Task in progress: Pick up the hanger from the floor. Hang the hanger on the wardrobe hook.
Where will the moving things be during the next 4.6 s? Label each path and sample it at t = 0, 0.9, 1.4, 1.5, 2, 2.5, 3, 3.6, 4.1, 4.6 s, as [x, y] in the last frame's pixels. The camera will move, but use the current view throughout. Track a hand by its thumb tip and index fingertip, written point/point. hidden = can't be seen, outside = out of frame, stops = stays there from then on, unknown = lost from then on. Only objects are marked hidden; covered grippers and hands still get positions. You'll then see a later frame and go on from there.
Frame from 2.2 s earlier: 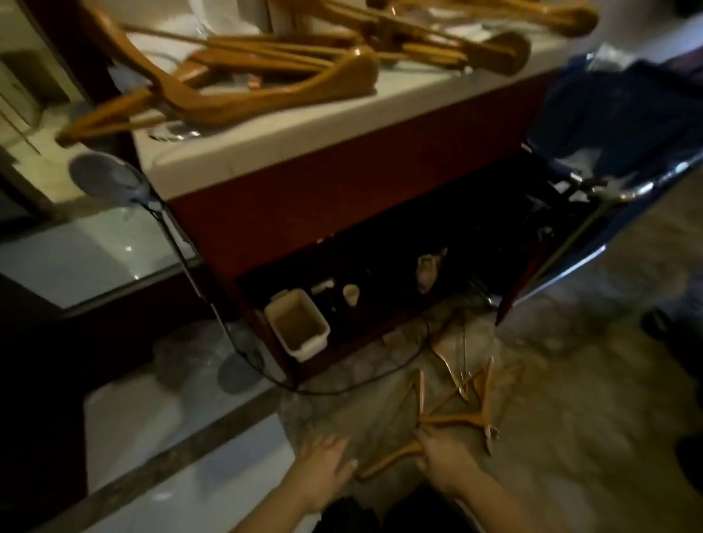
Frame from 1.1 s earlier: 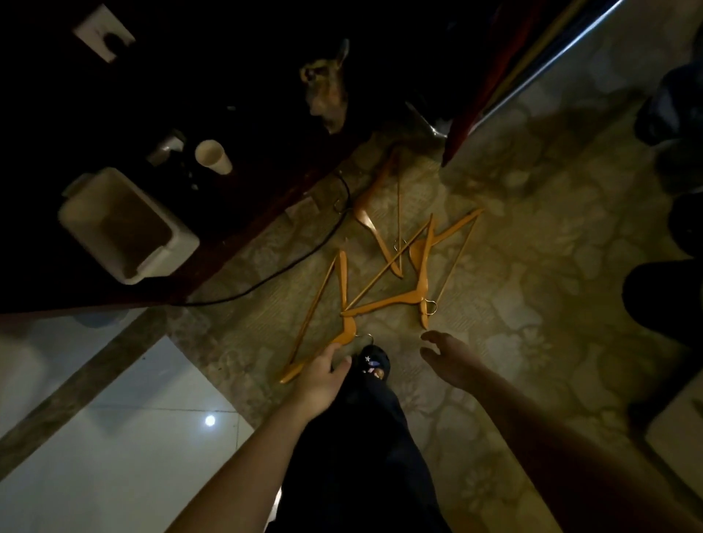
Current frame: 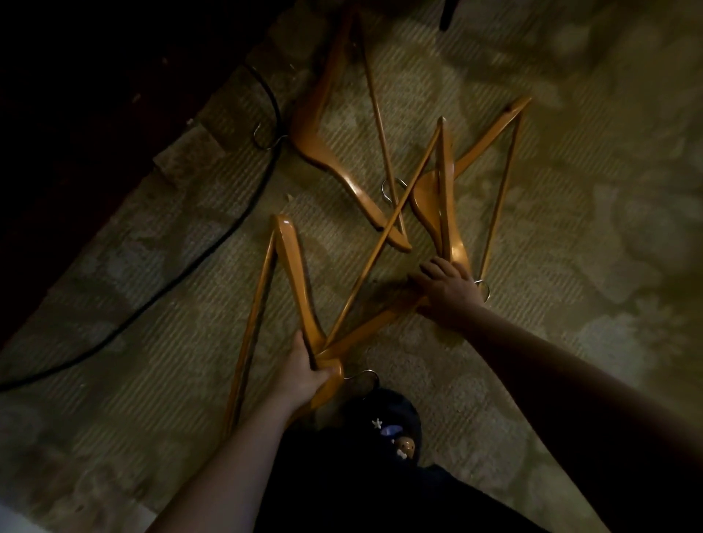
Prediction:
wide-shouldered wooden hanger: [319, 354] [257, 350] [274, 360] [271, 361] [193, 403] outside hidden hidden hidden hidden
slim wooden hanger: [434, 284] [410, 292] [366, 289] [353, 293] [340, 332] hidden hidden hidden hidden hidden
left hand: [338, 367]/[300, 326] [255, 359]/[235, 318] [267, 427]/[254, 323] [275, 435]/[248, 320] [162, 362]/[176, 378] unknown
right hand: [415, 307]/[408, 266] [373, 297]/[384, 294] [337, 282]/[336, 280] [325, 283]/[320, 279] [344, 295]/[322, 266] unknown

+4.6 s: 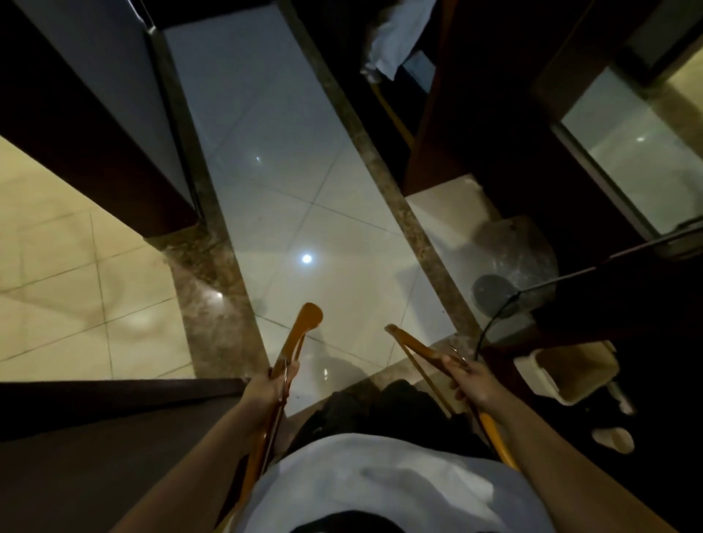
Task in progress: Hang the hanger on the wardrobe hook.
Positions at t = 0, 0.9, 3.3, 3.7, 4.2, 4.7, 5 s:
wide-shouldered wooden hanger: [280, 379] [268, 211] outside outside outside outside outside
slim wooden hanger: [453, 370] [402, 120] outside outside outside outside outside
left hand: [300, 363]/[297, 380] [283, 196]/[277, 211] outside outside outside outside outside
right hand: [444, 356]/[438, 368] [391, 118]/[392, 137] outside outside outside outside outside

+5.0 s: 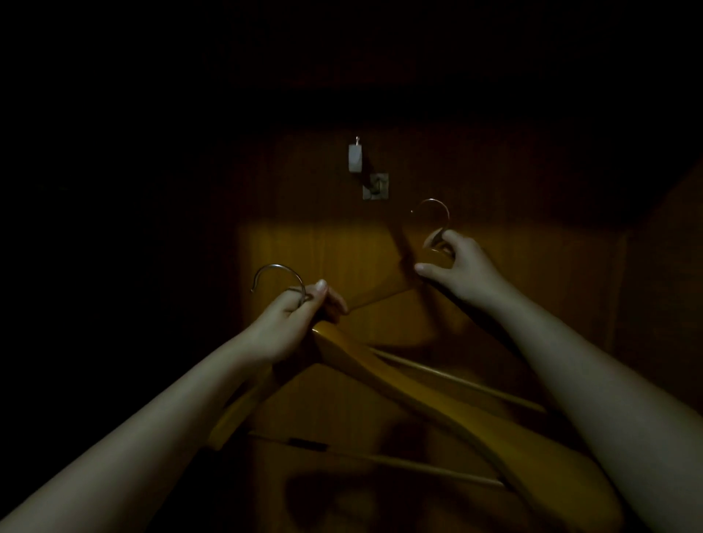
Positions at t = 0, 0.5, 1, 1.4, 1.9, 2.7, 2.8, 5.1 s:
wide-shouldered wooden hanger: [330, 347] [333, 287] [326, 291] [332, 305] [354, 347] [405, 292] [410, 281] hidden
slim wooden hanger: [428, 267] [396, 217] [380, 227] [375, 232] [380, 233] [380, 233] [380, 233] hidden
left hand: [324, 280]/[348, 309] [325, 221]/[345, 249] [321, 226]/[339, 255] [329, 238]/[346, 268] [354, 272]/[371, 309] [352, 318]/[356, 270] [360, 304]/[361, 258] unknown
right hand: [414, 264]/[419, 247] [391, 206]/[406, 177] [372, 219]/[382, 210] [381, 230]/[390, 204] [379, 368]/[367, 326] [441, 320]/[433, 288] [444, 306]/[439, 267] unknown

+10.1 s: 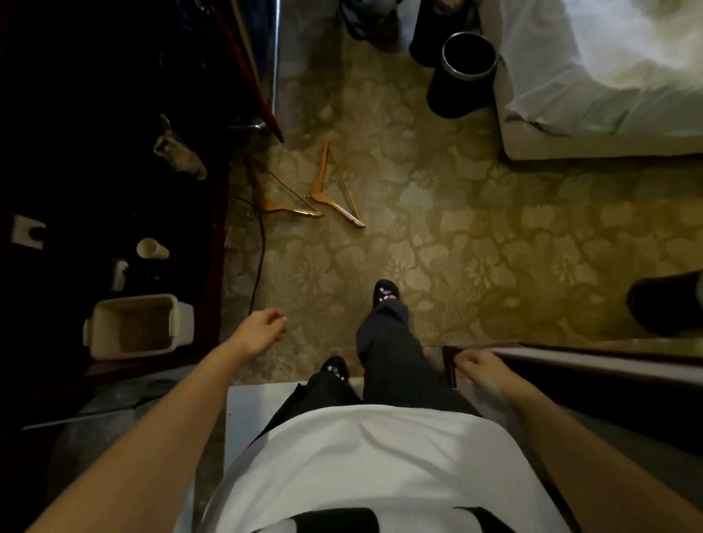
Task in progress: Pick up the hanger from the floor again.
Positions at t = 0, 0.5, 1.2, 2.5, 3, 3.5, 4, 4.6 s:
slim wooden hanger: [265, 202] [265, 202] [265, 202] [265, 202] [266, 203] [274, 209] [281, 211] [254, 192]
slim wooden hanger: [319, 194] [319, 194] [319, 194] [318, 196] [320, 198] [327, 199] [335, 186] [294, 155]
left hand: [284, 319]/[289, 322] [295, 251]/[302, 252] [275, 165]/[282, 171] [296, 209]/[282, 216] [287, 204]/[266, 213] [294, 208]/[287, 214] [294, 212]/[295, 215] [270, 194]/[274, 194]
right hand: [459, 362]/[457, 376] [422, 139]/[416, 149] [338, 113]/[335, 122] [321, 189]/[307, 184] [320, 189]/[310, 188] [326, 191]/[317, 188] [339, 178]/[331, 175] [301, 150]/[299, 148]

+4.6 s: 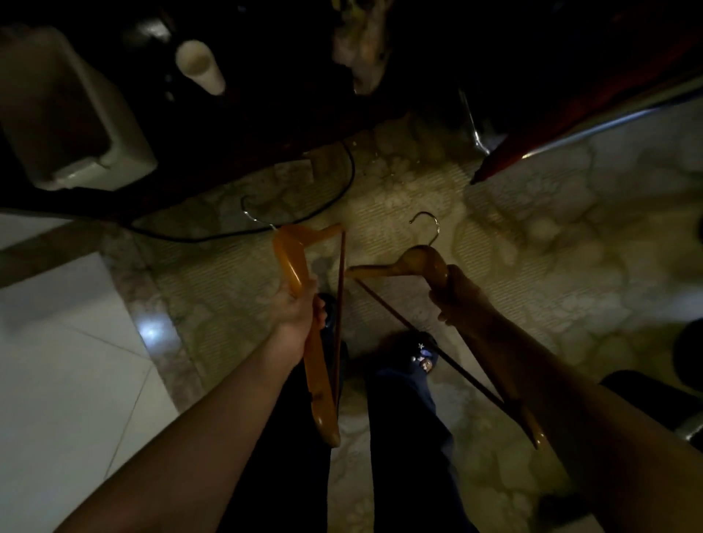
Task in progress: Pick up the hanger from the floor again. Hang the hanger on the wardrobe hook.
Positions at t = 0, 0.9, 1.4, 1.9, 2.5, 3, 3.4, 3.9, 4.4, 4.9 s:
slim wooden hanger: [294, 258] hidden hidden outside hidden hidden hidden hidden hidden hidden
slim wooden hanger: [424, 267] [493, 407] outside outside outside outside outside outside outside outside
left hand: [312, 278]/[316, 286] outside outside outside outside outside outside outside outside outside
right hand: [431, 291]/[438, 276] outside/[517, 408] outside outside outside outside outside outside outside outside

